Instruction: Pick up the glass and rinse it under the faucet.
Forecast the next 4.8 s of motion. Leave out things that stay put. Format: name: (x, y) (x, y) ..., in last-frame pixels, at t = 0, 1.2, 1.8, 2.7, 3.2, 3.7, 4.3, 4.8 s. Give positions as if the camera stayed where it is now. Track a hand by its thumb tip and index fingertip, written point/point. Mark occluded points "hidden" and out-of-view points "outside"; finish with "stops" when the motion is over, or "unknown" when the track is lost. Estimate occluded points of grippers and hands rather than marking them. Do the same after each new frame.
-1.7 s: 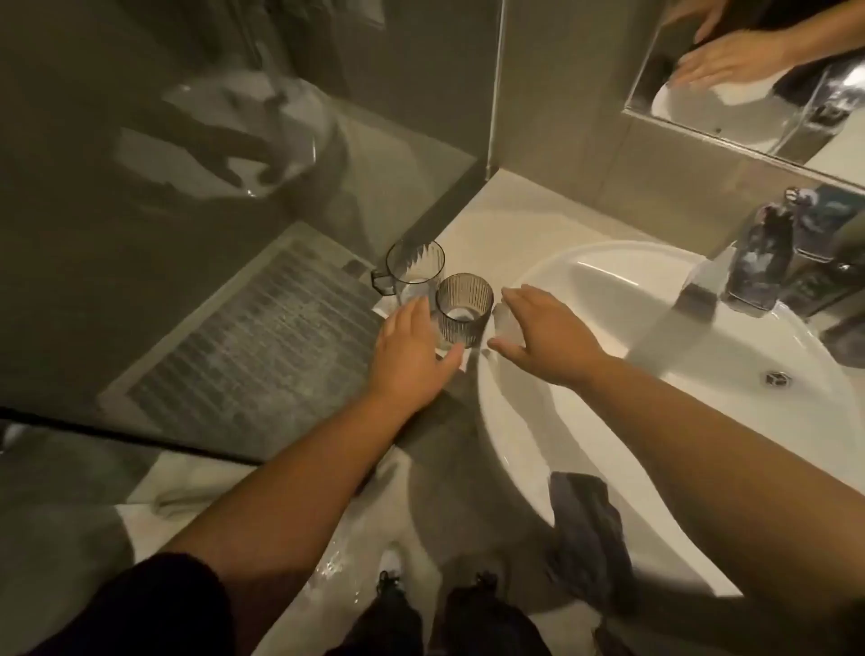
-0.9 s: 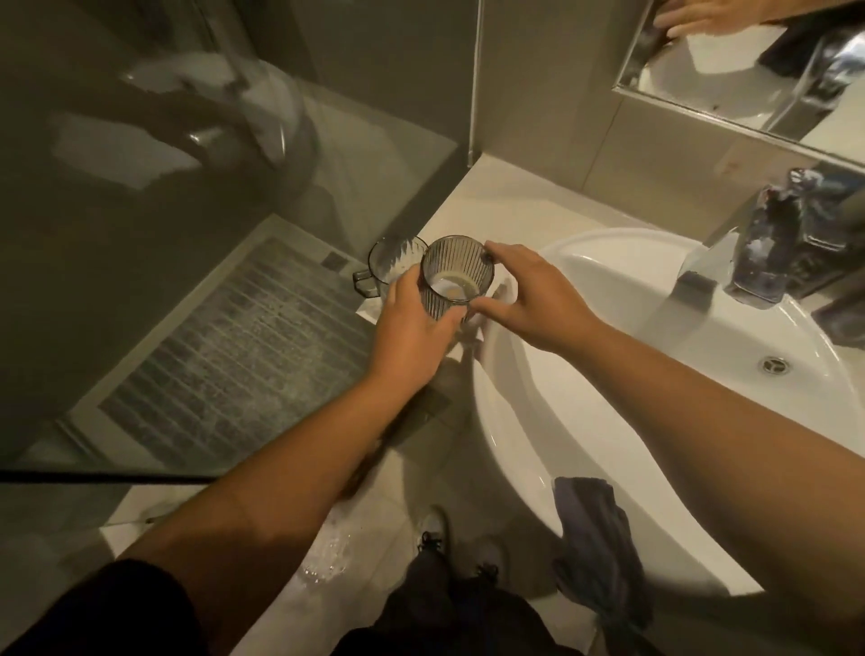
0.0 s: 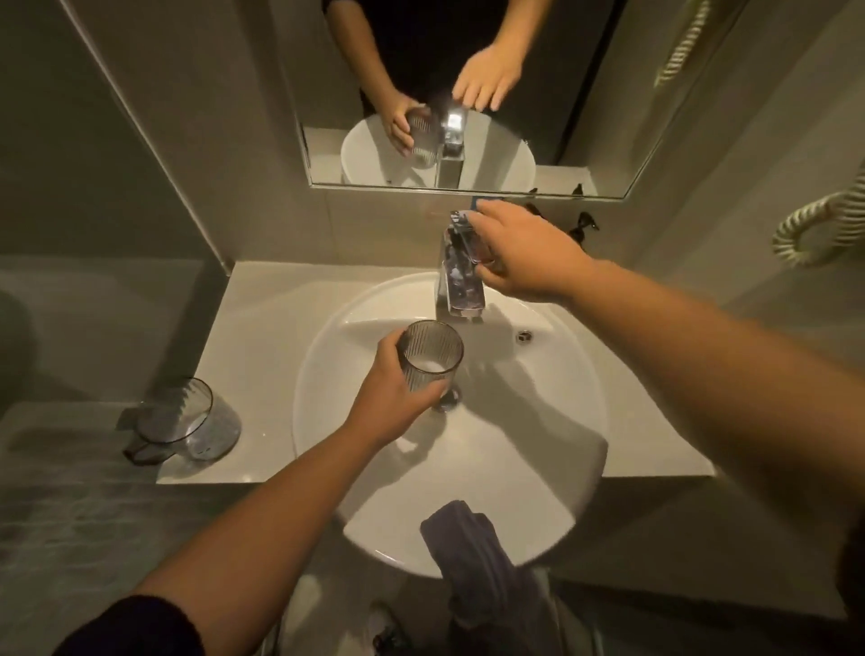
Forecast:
ribbed glass tumbler: (431, 357) (454, 357) (455, 363) (459, 382) (464, 368) (457, 379) (395, 363) (268, 306)
left hand: (448, 381)/(408, 329) (465, 370)/(435, 333) (452, 356)/(456, 344) (462, 349)/(473, 369) (456, 347)/(471, 358) (449, 360)/(465, 369) (398, 357)/(383, 332) (271, 334)/(246, 296)
right hand: (478, 268)/(471, 216) (489, 254)/(483, 195) (478, 358)/(465, 333) (465, 340)/(469, 372) (486, 248)/(456, 208) (491, 282)/(463, 233) (415, 347)/(401, 357) (283, 326)/(280, 280)

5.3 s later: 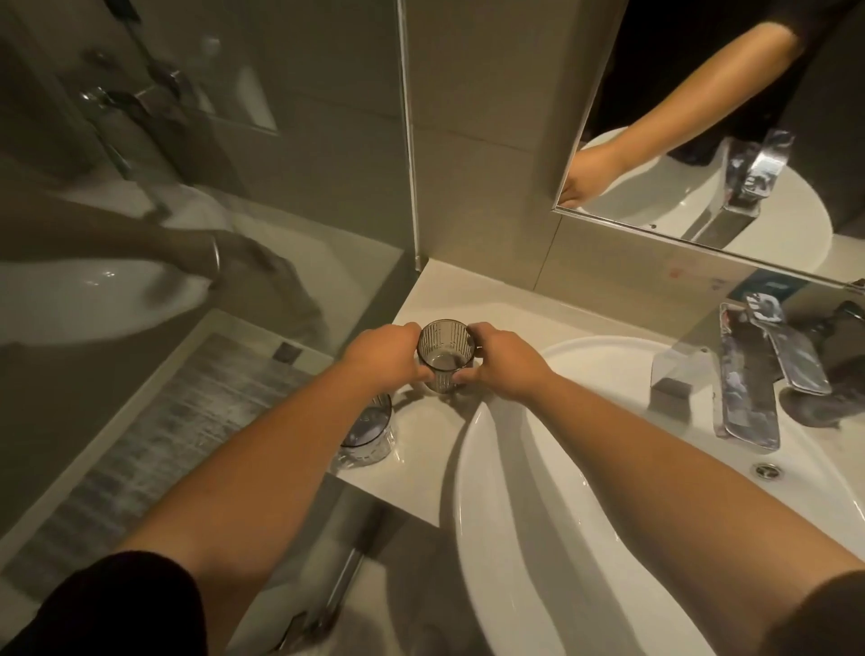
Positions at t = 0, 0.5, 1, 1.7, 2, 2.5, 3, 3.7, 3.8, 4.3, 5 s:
glass mug with handle: (368, 430) (368, 430) (368, 430) (400, 419) (500, 456) (641, 475) (681, 472) (695, 479) (694, 481) (672, 475) (663, 481)
chrome faucet lever: (789, 346) (789, 346) (789, 346) (789, 346) (789, 346) (776, 345) (766, 332) (784, 315) stops
left hand: (429, 375)/(411, 344) (432, 372)/(405, 325) (330, 464)/(310, 419) (358, 447)/(363, 467) (455, 453)/(461, 474) (596, 466)/(594, 490) (634, 467)/(630, 489) (648, 471)/(644, 494) (643, 471)/(645, 494) (628, 438)/(632, 456) (638, 447)/(621, 433)
right hand: (453, 380)/(466, 332) (459, 375)/(477, 336) (383, 463)/(394, 388) (414, 464)/(422, 382) (593, 445)/(592, 378) (813, 390)/(787, 317) (783, 367)/(765, 319) (833, 382)/(826, 320) (793, 462)/(785, 399) (681, 500)/(671, 455) (670, 486)/(689, 470)

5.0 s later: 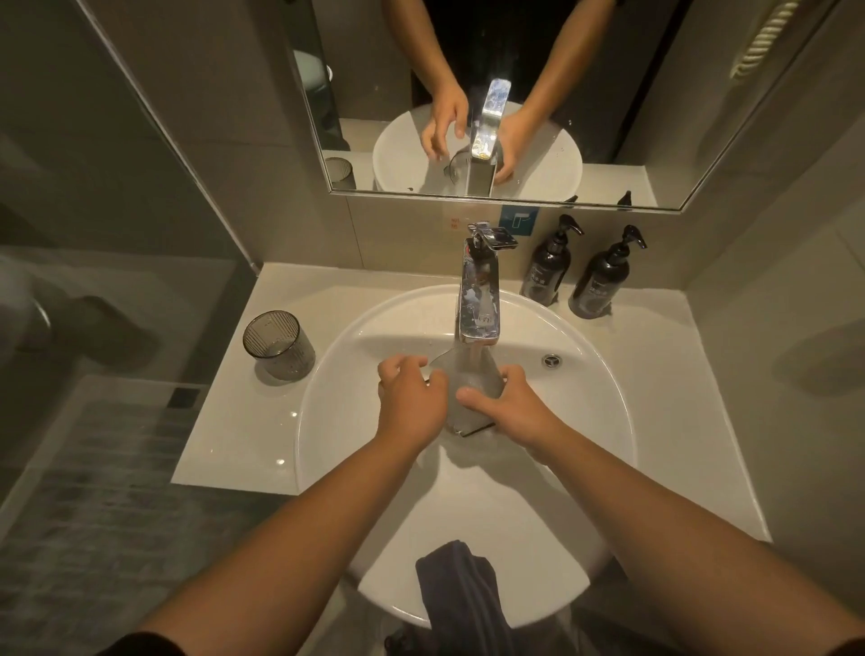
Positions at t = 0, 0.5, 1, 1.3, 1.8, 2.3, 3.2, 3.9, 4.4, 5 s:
glass mug with handle: (464, 392) (468, 389) (466, 380) (474, 389) (469, 381) (457, 391) (365, 406) (223, 429) (234, 434) (236, 439)
chrome faucet lever: (493, 237) (493, 237) (493, 237) (493, 237) (492, 235) (485, 250) (492, 261) stops
left hand: (435, 371)/(429, 365) (445, 356)/(470, 367) (443, 345)/(474, 363) (469, 339)/(490, 372) (462, 350)/(482, 366) (458, 367)/(473, 377) (321, 427)/(320, 397) (220, 468)/(199, 408) (224, 472)/(209, 407) (374, 546)/(380, 523)
right hand: (456, 393)/(485, 378) (456, 405)/(485, 361) (465, 401)/(483, 356) (471, 380)/(472, 356) (515, 254)/(484, 200) (524, 302)/(484, 253) (356, 445)/(372, 372) (230, 473)/(222, 389) (246, 472)/(246, 380) (430, 611)/(431, 578)

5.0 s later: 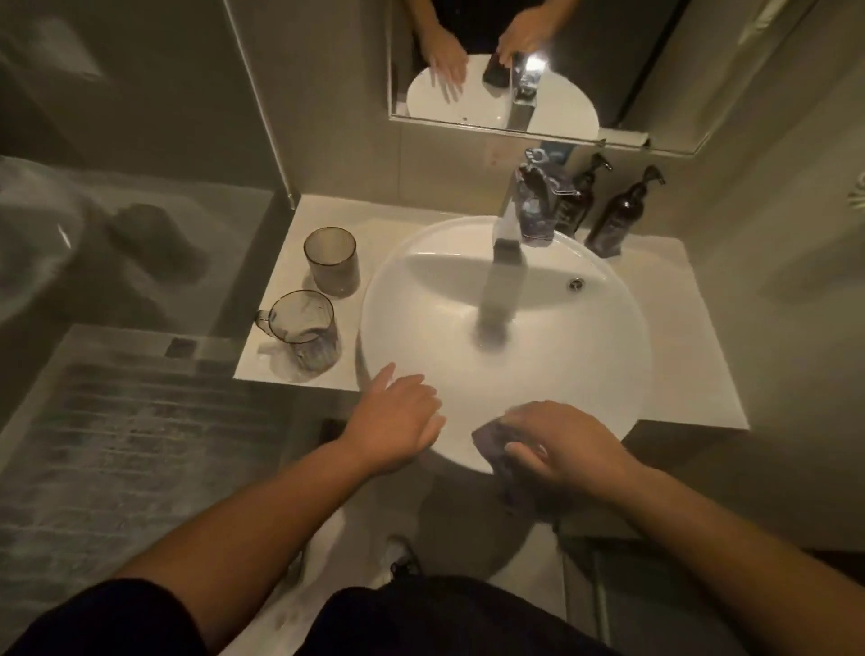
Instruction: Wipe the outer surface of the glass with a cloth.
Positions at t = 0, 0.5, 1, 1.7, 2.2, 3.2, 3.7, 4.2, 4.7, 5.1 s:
glass mug with handle: (305, 330) (305, 330) (305, 330) (305, 330) (313, 336) (320, 248) (365, 206) (397, 180) (403, 172) (422, 107)
dark purple-gray cloth: (506, 453) (503, 445) (513, 425) (302, 301) (330, 355) (342, 277) (387, 218) (412, 244) (426, 202) (447, 160)
left hand: (439, 415)/(434, 407) (431, 416)/(412, 425) (438, 428)/(418, 423) (293, 370)/(229, 316) (307, 366)/(289, 317) (273, 191)/(306, 206) (317, 121)/(343, 130) (314, 53)/(375, 88) (306, 54)/(366, 61) outside
right hand: (503, 445)/(496, 429) (521, 484)/(505, 445) (539, 440)/(525, 428) (298, 308)/(286, 292) (328, 371)/(329, 358) (349, 295)/(277, 293) (352, 232)/(290, 159) (412, 263)/(304, 185) (379, 218)/(338, 150) (416, 187)/(353, 101)

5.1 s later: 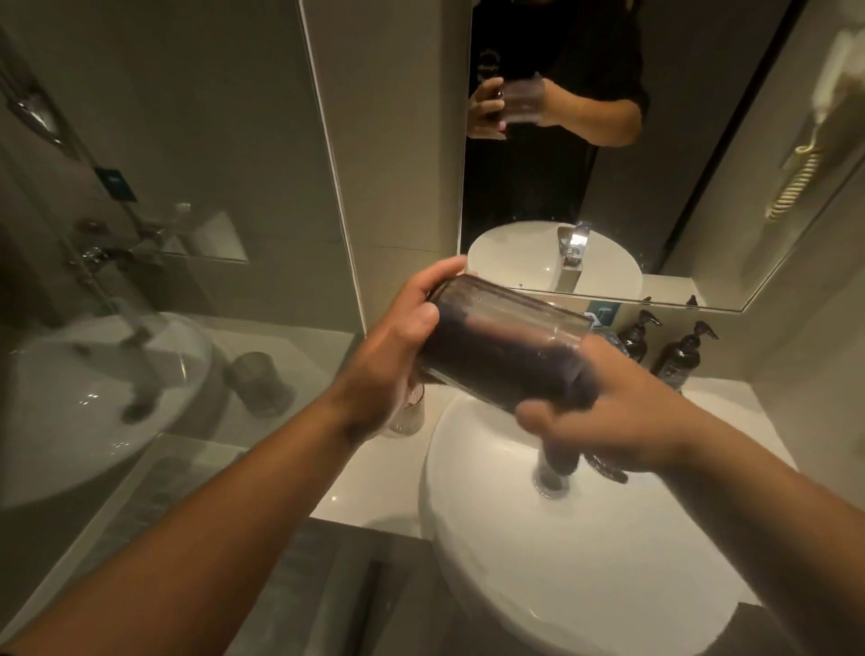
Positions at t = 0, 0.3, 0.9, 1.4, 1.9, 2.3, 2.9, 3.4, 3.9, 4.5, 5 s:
glass mug with handle: (507, 345) (507, 365) (523, 376) (518, 371) (530, 371) (539, 373) (542, 365) (527, 341) (539, 374) (572, 375) (570, 437)
dark purple-gray cloth: (524, 375) (517, 428) (541, 407) (511, 403) (550, 404) (527, 395) (552, 382) (580, 377) (546, 428) (610, 420) (610, 426)
left hand: (443, 289)/(475, 260) (457, 269)/(498, 290) (458, 281)/(484, 264) (475, 264)/(519, 298) (481, 296)/(505, 282) (517, 268)/(547, 290) (496, 300)/(527, 290) (482, 311)/(497, 277) (533, 287)/(547, 312) (548, 333)/(544, 300) (633, 386)/(638, 409)
right hand: (509, 421)/(462, 356) (506, 458)/(471, 420) (549, 473)/(483, 370) (498, 453)/(437, 370) (528, 454)/(477, 340) (547, 453)/(468, 389) (548, 422)/(512, 349) (611, 336)/(541, 313) (539, 436)/(495, 397) (597, 407)/(540, 355) (618, 447)/(577, 410)

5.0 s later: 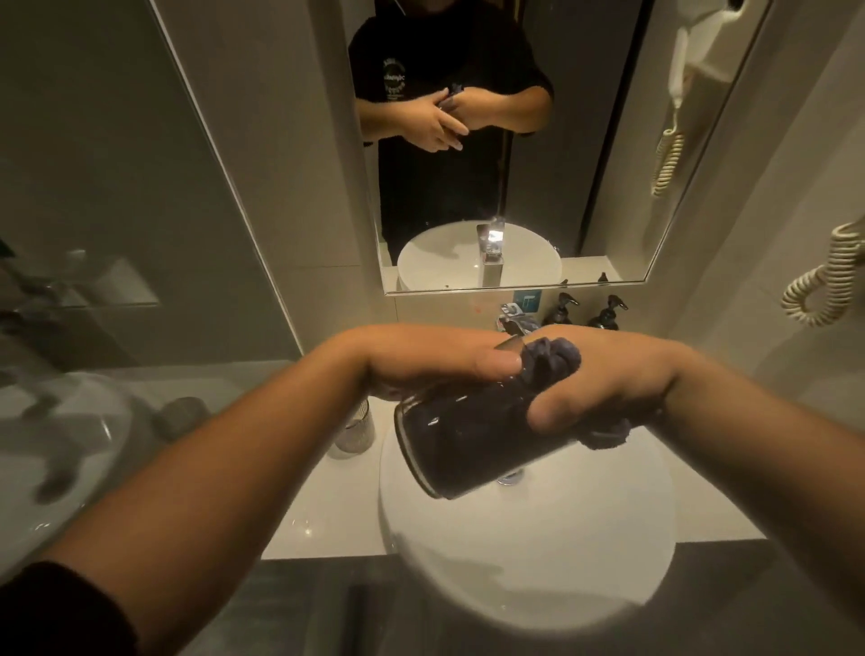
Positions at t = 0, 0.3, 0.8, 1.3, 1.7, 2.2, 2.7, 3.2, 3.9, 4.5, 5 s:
glass mug with handle: (473, 430) (470, 393) (464, 376) (448, 354) (456, 353) (459, 349) (462, 332) (466, 346) (470, 333) (445, 315) (470, 319)
dark purple-gray cloth: (507, 413) (594, 298) (486, 335) (482, 388) (513, 341) (510, 324) (464, 358) (508, 299) (524, 299) (458, 304) (514, 264)
left hand: (529, 371)/(543, 390) (465, 327)/(496, 358) (430, 306)/(486, 325) (409, 296)/(474, 322) (425, 299)/(485, 315) (397, 290)/(466, 306) (424, 294)/(479, 311) (443, 310)/(481, 318) (446, 300)/(475, 309) (418, 266)/(473, 281) (425, 271)/(492, 288)
right hand: (520, 430)/(473, 404) (586, 303)/(560, 271) (479, 403)/(456, 318) (485, 434)/(462, 372) (481, 356)/(494, 283) (475, 339)/(513, 272) (454, 407)/(456, 335) (513, 303)/(503, 260) (515, 317)/(523, 261) (460, 349)/(453, 293) (513, 279)/(510, 225)

